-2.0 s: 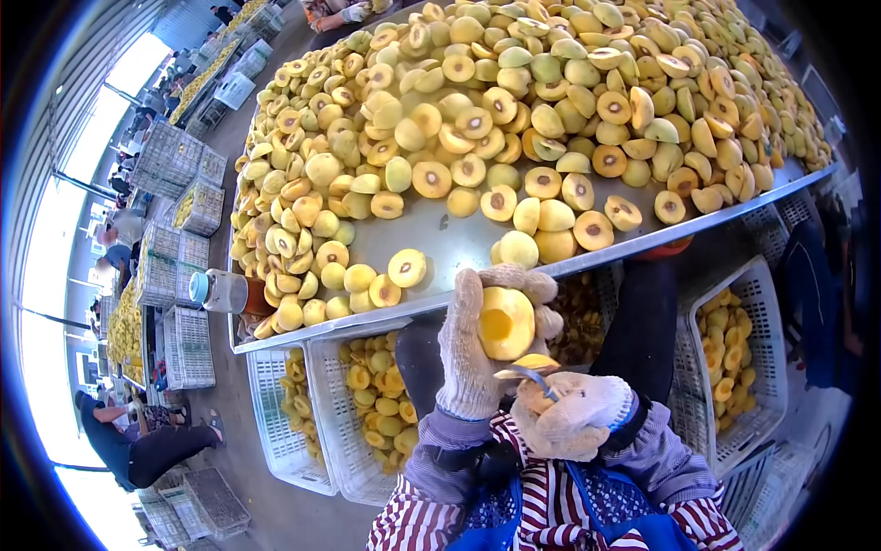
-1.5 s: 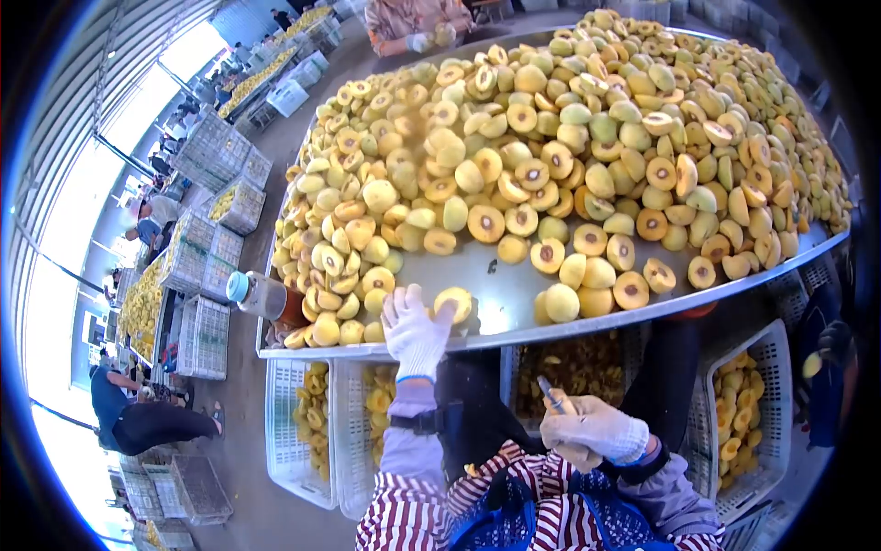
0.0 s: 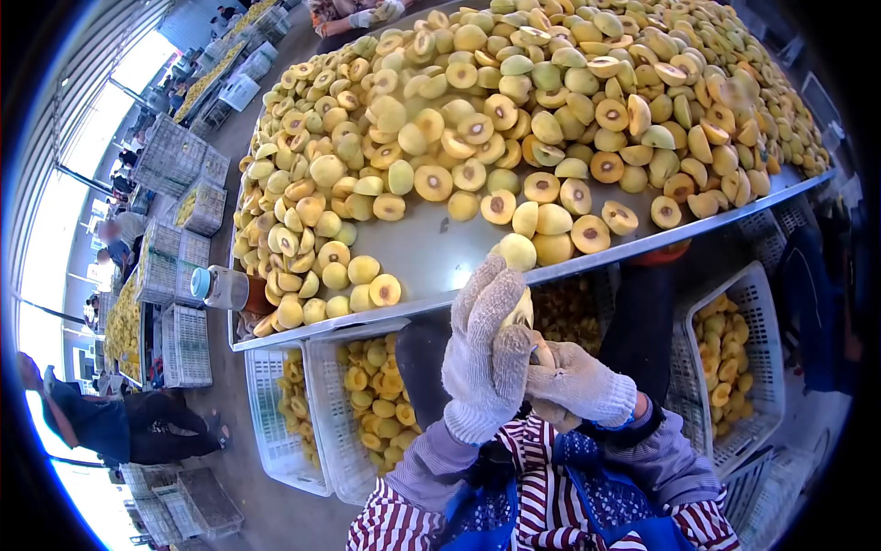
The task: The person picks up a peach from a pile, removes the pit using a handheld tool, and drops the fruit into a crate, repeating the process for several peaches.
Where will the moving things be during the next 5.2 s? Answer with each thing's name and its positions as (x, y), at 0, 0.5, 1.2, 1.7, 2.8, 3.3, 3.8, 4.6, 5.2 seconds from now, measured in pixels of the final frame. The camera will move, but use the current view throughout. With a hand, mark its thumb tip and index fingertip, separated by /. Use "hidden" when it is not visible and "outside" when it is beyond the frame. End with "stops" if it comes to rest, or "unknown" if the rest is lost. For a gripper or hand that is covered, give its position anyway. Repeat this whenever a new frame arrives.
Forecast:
pitting tool with curved metal blade: (540, 350) (539, 341) hidden hidden (501, 368) (510, 376) (529, 369) hidden hidden
pale yellow peach half: (519, 311) (523, 314) (485, 361) (489, 355) (470, 353) (489, 352) (511, 332) (480, 361) (496, 357)
left hand: (524, 324)/(512, 276) (511, 298)/(514, 266) (498, 365)/(498, 310) (518, 369)/(491, 327) (421, 347)/(455, 304) (472, 361)/(480, 316) (519, 334)/(505, 292) (519, 345)/(489, 306) (519, 360)/(497, 326)
right hand: (515, 371)/(515, 380) (519, 369)/(522, 382) (539, 319)/(544, 334) (552, 307)/(550, 293) (488, 397)/(496, 347) (491, 408)/(493, 385) (506, 396)/(504, 397) (517, 400)/(517, 404) (537, 389)/(533, 394)

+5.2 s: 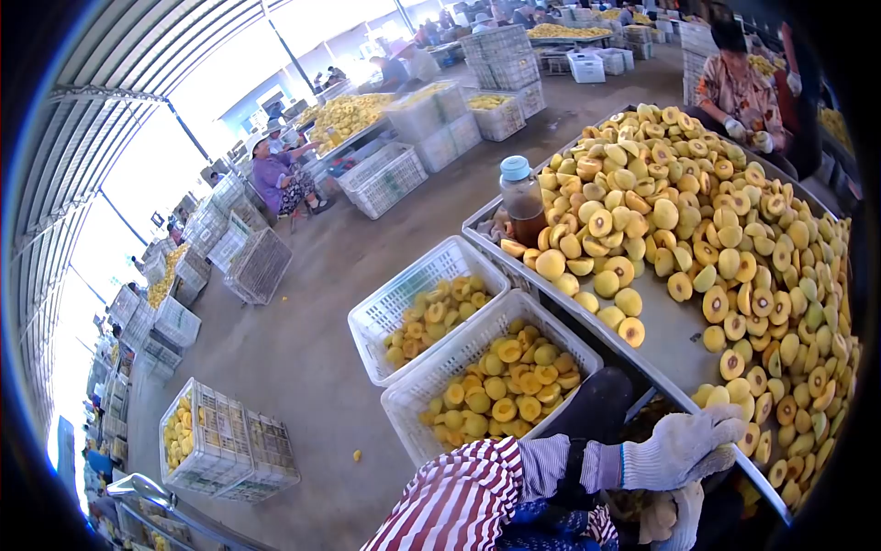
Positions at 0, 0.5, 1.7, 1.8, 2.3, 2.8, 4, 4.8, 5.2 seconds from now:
pitting tool with curved metal blade: hidden hidden (705, 492) (698, 495) (696, 491) (692, 502) (693, 471) (738, 423) (742, 418)
pale yellow peach half: (724, 445) (725, 449) (730, 467) (722, 471) (719, 466) (731, 485) hidden hidden hidden
left hand: (722, 457)/(738, 428) (726, 457)/(747, 427) (735, 479)/(748, 461) (725, 485)/(740, 467) (722, 487)/(730, 471) (727, 491)/(741, 485) (521, 399)/(521, 398) (575, 336)/(577, 328) (643, 292)/(635, 267)
right hand: (674, 490)/(665, 492) (678, 477)/(669, 492) (688, 496)/(679, 515) (683, 498)/(673, 516) (686, 496)/(677, 514) (689, 506)/(685, 520) (671, 483)/(663, 497) (721, 425)/(716, 438) (729, 420)/(720, 434)

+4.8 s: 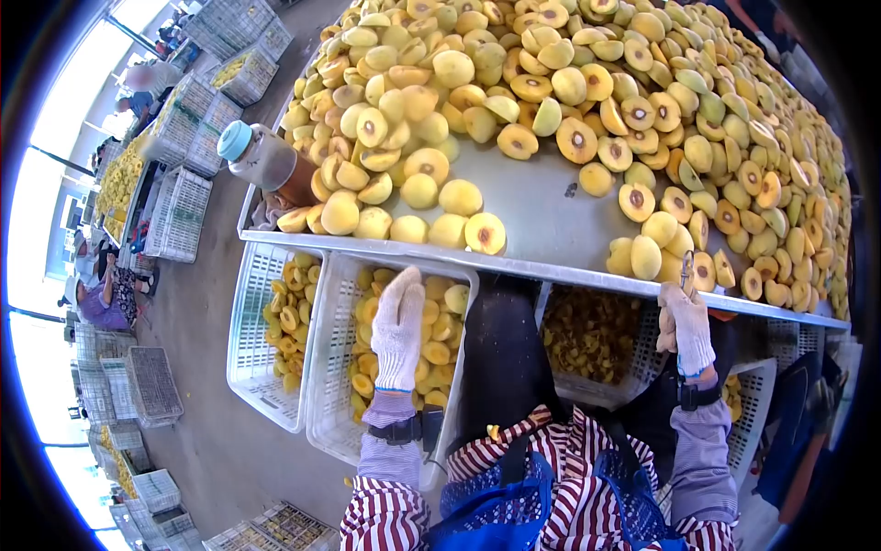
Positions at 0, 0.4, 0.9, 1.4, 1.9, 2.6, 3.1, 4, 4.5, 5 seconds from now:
pitting tool with curved metal blade: (687, 275) (687, 263) (685, 266) (687, 263) (686, 267) (662, 343) (669, 366) (716, 398) (706, 407) (711, 425)
large orange-yellow peach half: (577, 139) (577, 139) (577, 139) (577, 139) (577, 159) (629, 270) (684, 342) (740, 358) (735, 366) (722, 370)
yellow peach half: hidden hidden (509, 243) (537, 246) hidden hidden (544, 245) stops
left hand: (415, 290)/(412, 275) (470, 179)/(443, 153) (415, 188)/(395, 165) (548, 212)/(546, 193) (576, 163)/(570, 136) (638, 263)/(628, 231) (691, 326)/(678, 283) (751, 358)/(753, 318) (743, 378)/(753, 327) (736, 322)/(731, 323)
right hand: (666, 286)/(668, 304) (672, 272)/(668, 292) (668, 278)/(664, 292) (671, 278)/(671, 299) (669, 280)/(668, 302) (655, 376)/(637, 354) (661, 392)/(659, 374) (704, 425)/(699, 451) (694, 422)/(700, 461) (708, 457)/(692, 479)

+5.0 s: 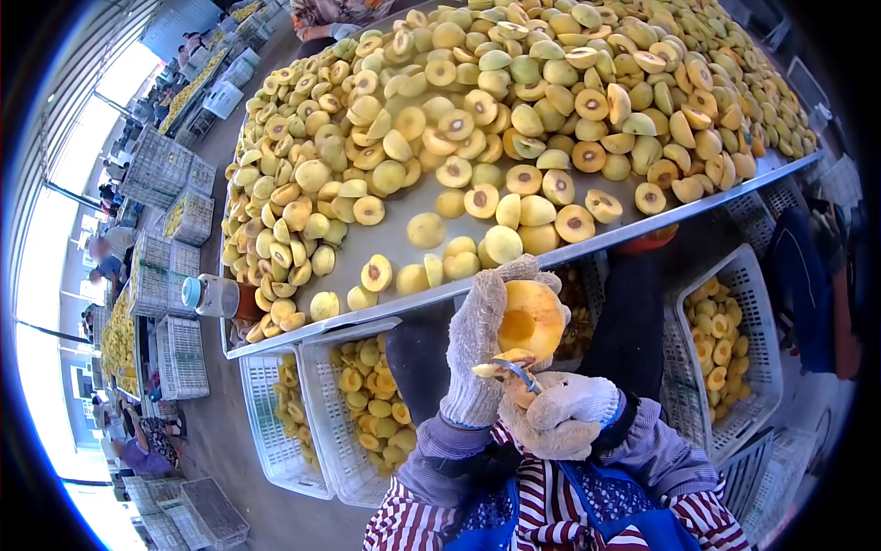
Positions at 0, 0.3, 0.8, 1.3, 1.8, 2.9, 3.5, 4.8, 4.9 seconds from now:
pitting tool with curved metal blade: (520, 376) (543, 344) (505, 344) (514, 341) (525, 346) (545, 350) (565, 354) (554, 404) (573, 391)
large orange-yellow peach half: (530, 320) (383, 345) hidden hidden hidden hidden hidden hidden hidden
yellow peach half with red centre: (376, 273) (376, 273) (369, 256) (450, 290) (485, 313) (539, 322) (569, 329) (550, 366) (541, 364)
left hand: (480, 281)/(526, 273) (360, 329)/(358, 318) (393, 269)/(370, 252) (459, 297)/(447, 261) (473, 294)/(480, 278) (534, 307)/(537, 291) (577, 307)/(570, 279) (505, 331)/(556, 323) (498, 326)/(548, 317)
right hand: (530, 408)/(531, 432) (536, 376)/(545, 390) (493, 372)/(500, 371) (502, 363)/(525, 359) (508, 368)/(525, 358) (529, 374)/(547, 401) (551, 375)/(559, 405) (554, 427)/(554, 454) (574, 417)/(587, 441)

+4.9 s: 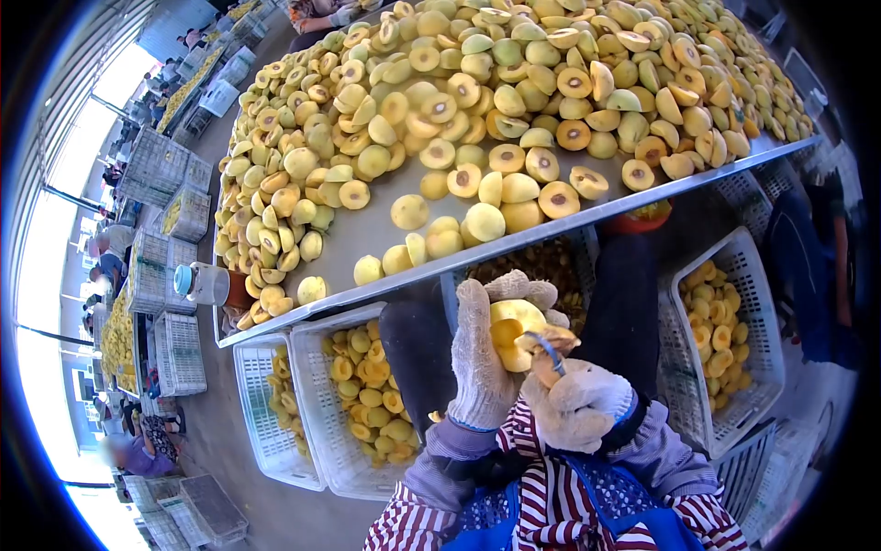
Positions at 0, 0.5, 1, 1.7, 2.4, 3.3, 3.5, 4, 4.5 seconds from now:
pitting tool with curved metal blade: (548, 360) (511, 354) (491, 352) (461, 330) (460, 334) (475, 345) (472, 348) (463, 367) (461, 388)
yellow peach half: (369, 270) (369, 270) (369, 270) (362, 258) (428, 314) (435, 328) (438, 336) (433, 340) (439, 360)
left hand: (464, 289)/(522, 283) (353, 348)/(336, 331) (469, 342)/(465, 319) (367, 265)/(347, 248) (364, 295)/(431, 268) (390, 329)/(411, 290) (387, 333)/(411, 296) (397, 364)/(409, 309) (438, 370)/(443, 335)
right hand: (550, 389)/(566, 418) (514, 389)/(523, 412) (473, 366)/(476, 341) (465, 346)/(457, 338) (452, 360)/(473, 340) (461, 372)/(487, 360) (457, 376)/(485, 362) (441, 388)/(446, 388) (449, 411)/(464, 432)

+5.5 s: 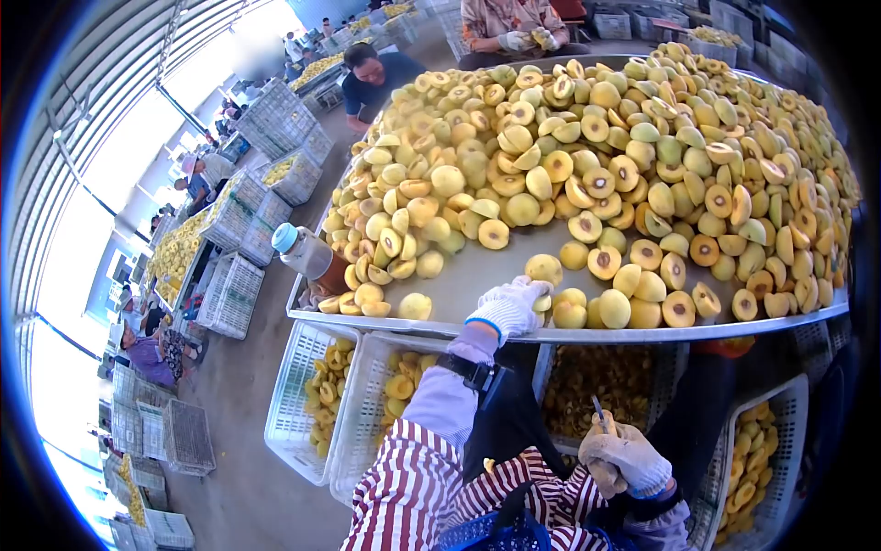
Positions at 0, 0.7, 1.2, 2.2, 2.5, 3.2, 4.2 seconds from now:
pitting tool with curved metal blade: (602, 417) (592, 410) (591, 426) (599, 436) (604, 426) (603, 447) (608, 411)
yellow peach half: (541, 300) (587, 380) (606, 397) (616, 403) (607, 400) (623, 422) hidden
yellow peach half: (524, 313) (524, 313) (524, 313) (524, 313) (524, 313) (524, 313) (530, 287)
left hand: (542, 317)/(543, 294) (562, 339)/(598, 347) (622, 366)/(617, 376) (609, 375)/(621, 363) (594, 379)/(611, 362) (610, 407)/(626, 389) (550, 296)/(535, 274)
right hand: (588, 443)/(588, 457) (577, 430)/(587, 421) (580, 442)/(598, 434) (580, 461)/(571, 457) (584, 447)/(582, 440) (590, 477)/(578, 490) (592, 431)/(584, 423)

